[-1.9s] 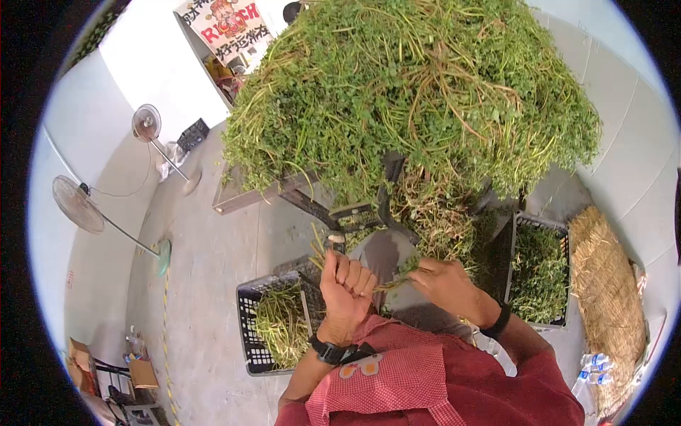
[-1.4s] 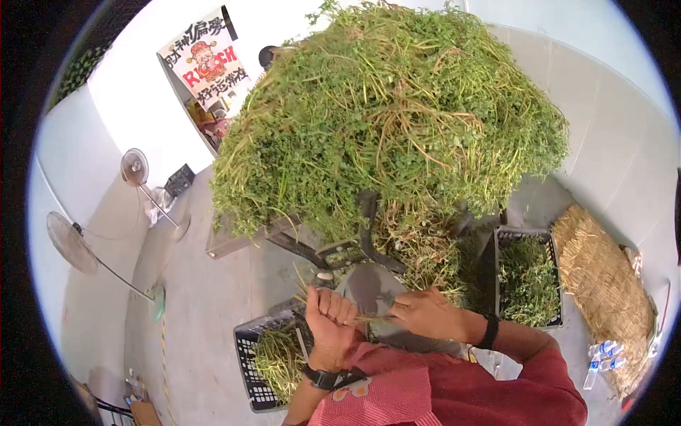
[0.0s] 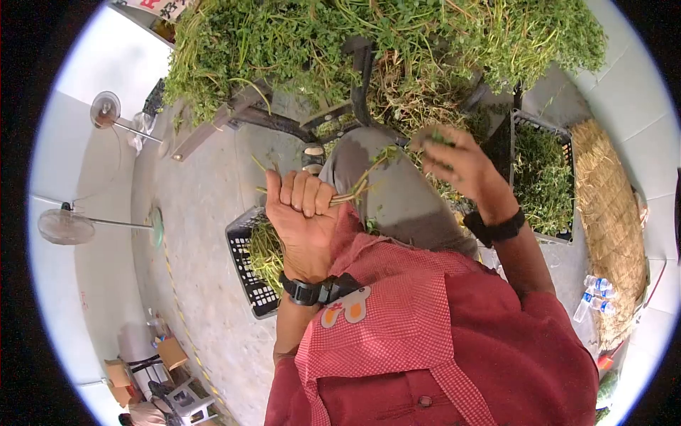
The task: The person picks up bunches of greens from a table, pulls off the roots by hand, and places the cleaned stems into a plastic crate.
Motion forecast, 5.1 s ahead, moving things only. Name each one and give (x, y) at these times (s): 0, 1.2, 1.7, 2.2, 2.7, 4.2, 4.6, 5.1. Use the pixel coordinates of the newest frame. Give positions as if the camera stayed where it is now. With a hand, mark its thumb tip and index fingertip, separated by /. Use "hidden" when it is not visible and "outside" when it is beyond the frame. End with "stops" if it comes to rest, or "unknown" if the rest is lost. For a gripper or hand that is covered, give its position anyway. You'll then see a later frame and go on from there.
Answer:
bunch of thin green stems: (317, 196) (327, 203) (323, 202) (319, 214) (320, 203) (330, 214) (335, 209) (333, 205)
handful of plucked green leaves: (434, 138) (403, 176) (396, 187) (419, 179) (426, 149) (415, 167) (389, 183) (409, 171)
left hand: (271, 166)/(284, 205) (275, 164)/(301, 208) (270, 167)/(290, 208) (259, 171)/(282, 215) (263, 165)/(285, 206) (285, 170)/(332, 196) (302, 168)/(355, 184) (287, 166)/(309, 198)
right hand: (429, 134)/(422, 138) (378, 181)/(371, 187) (375, 193)/(379, 205) (402, 189)/(386, 169) (408, 146)/(413, 148) (382, 177)/(381, 181) (355, 191)/(356, 184) (384, 173)/(377, 179)

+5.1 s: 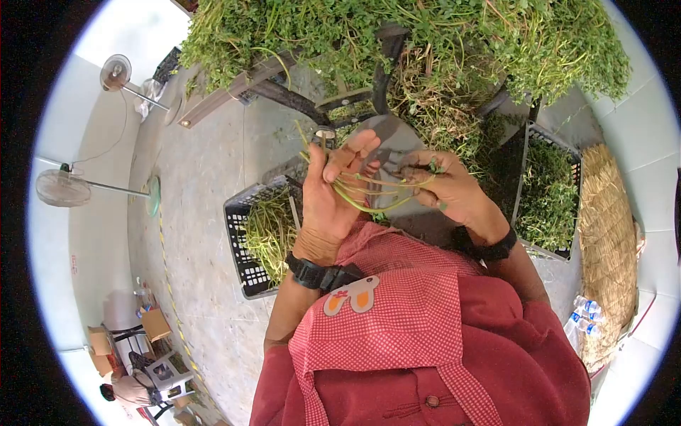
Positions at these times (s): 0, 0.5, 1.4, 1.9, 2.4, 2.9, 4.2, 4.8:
bunch of thin green stems: (351, 190) (367, 197) (378, 187) (360, 193) (347, 176) (356, 177) (365, 194) (358, 196)
handful of plucked green leaves: (434, 166) (417, 178) (422, 166) (454, 167) (430, 182) (447, 176) hidden hidden
left hand: (308, 142)/(328, 179) (348, 144)/(368, 180) (393, 169)/(390, 202) (343, 146)/(349, 177) (309, 147)/(331, 167) (322, 151)/(345, 173) (351, 165)/(379, 151) (369, 208)/(382, 180)
right hand: (409, 164)/(399, 169) (389, 190)/(387, 186) (390, 166)/(389, 160) (445, 139)/(438, 149) (400, 195)/(399, 198) (416, 179)/(411, 190) (364, 180)/(368, 187) (371, 195)/(368, 187)

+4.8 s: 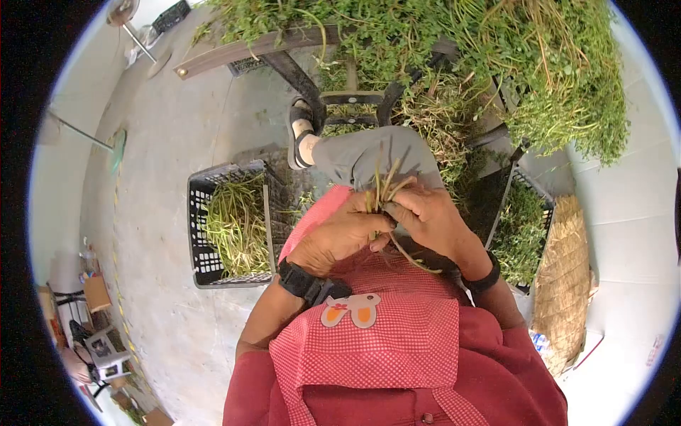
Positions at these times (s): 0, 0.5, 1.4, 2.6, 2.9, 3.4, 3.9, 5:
bunch of thin green stems: (381, 208) (377, 214) (230, 201) hidden hidden hidden hidden hidden
leafy plant with roots and brownish stems: hidden hidden (521, 40) (493, 19) (489, 14) (443, 107) (319, 222) (379, 203)
left hand: (395, 225)/(412, 197) (391, 236)/(410, 234) (226, 211)/(234, 202) (300, 225)/(305, 223) (301, 224)/(307, 223) (309, 177)/(314, 150) (323, 264)/(315, 226) (382, 183)/(389, 179)
right hand: (394, 209)/(391, 200) (438, 177)/(421, 179) (546, 189)/(547, 181) (530, 10)/(542, 19) (536, 27)/(544, 24) (543, 132)/(545, 86) (387, 251)/(382, 215) (441, 202)/(424, 179)

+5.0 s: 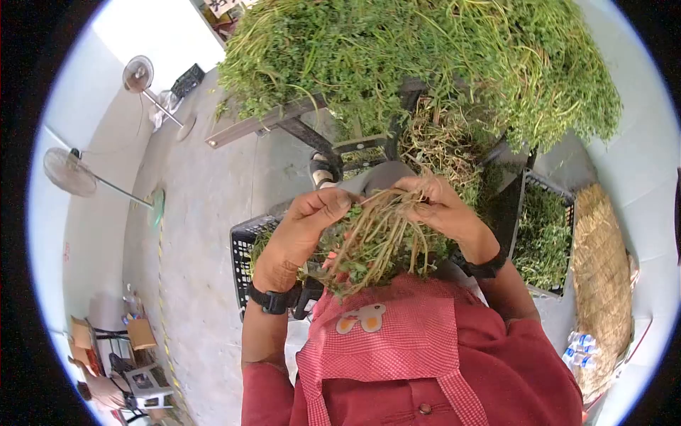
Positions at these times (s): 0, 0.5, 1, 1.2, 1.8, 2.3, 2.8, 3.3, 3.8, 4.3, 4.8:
leafy plant with roots and brownish stems: (383, 229) (394, 231) (398, 231) (400, 231) (400, 237) (406, 247) (405, 210) (414, 197) (410, 210) (403, 215) (405, 219)
left hand: (351, 208)/(362, 206) (364, 220)/(361, 205) (362, 210)/(371, 187) (366, 213)/(372, 187) (372, 217)/(370, 204) (390, 232)/(388, 228) (329, 172)/(329, 186) (407, 196)/(381, 184) (381, 187)/(368, 181) (391, 197)/(390, 190) (390, 204)/(391, 195)
right hand: (401, 214)/(389, 201) (392, 202)/(383, 191) (396, 203)/(389, 196) (399, 204)/(394, 199) (400, 205)/(396, 201) (407, 209)/(394, 202) (421, 167)/(413, 157) (403, 163)/(397, 162) (404, 175)/(402, 171) (415, 175)/(405, 169) (409, 184)/(400, 180)

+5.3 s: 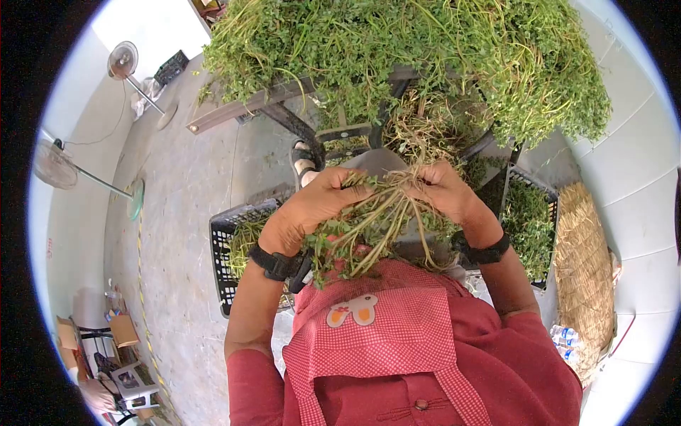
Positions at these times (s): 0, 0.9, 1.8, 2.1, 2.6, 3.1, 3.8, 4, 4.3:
leafy plant with roots and brownish stems: (387, 216) (361, 243) outside outside outside outside hidden hidden hidden
small bunch of leafy sprigs: hidden (284, 220) (307, 253) (312, 251) (325, 255) (348, 244) (342, 243) stops
single long green stem: hidden hidden (446, 45) (447, 41) (450, 62) (394, 182) (381, 186) (381, 184) (369, 177)
left hand: (375, 193)/(376, 194) (269, 179)/(281, 187) (288, 209)/(293, 208) (296, 212)/(300, 210) (325, 219)/(328, 221) (367, 218)/(365, 206) (376, 210)/(373, 211) (372, 209)/(372, 212) (364, 207)/(368, 213)
right hand: (398, 189)/(391, 182) (370, 219)/(367, 201) (452, 76)/(472, 81) (463, 73)/(474, 75) (480, 96)/(476, 96) (431, 175)/(422, 165) (385, 166)/(388, 179) (389, 157)/(376, 168) (391, 150)/(374, 153)

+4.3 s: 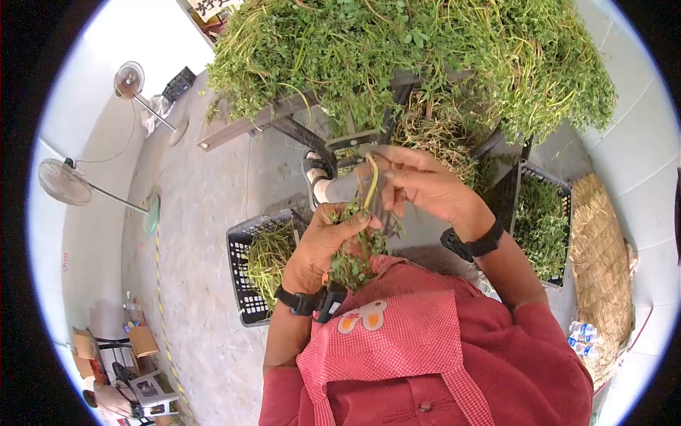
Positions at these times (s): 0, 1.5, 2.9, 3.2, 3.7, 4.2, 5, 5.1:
small bunch of leafy sprigs: (350, 247) (347, 222) (319, 250) (322, 243) (344, 248) (362, 238) stops
single long green stem: (372, 186) (351, 146) (232, 218) hidden hidden hidden hidden hidden
thin pale curved stem: hidden hidden hidden hidden hidden hidden (442, 218) (451, 207)
left hand: (370, 216)/(375, 222) (356, 180)/(361, 183) (298, 213)/(304, 213) (305, 207)/(313, 204) (349, 226)/(349, 220) (360, 238)/(365, 234) (372, 229)/(369, 229) (372, 229)/(368, 230)
right hand: (392, 159)/(376, 163) (349, 155)/(364, 149) (234, 214)/(246, 207) (323, 159)/(323, 159) (488, 187)/(485, 190) (445, 223)/(447, 226) (447, 208)/(445, 207) (457, 198)/(453, 197)

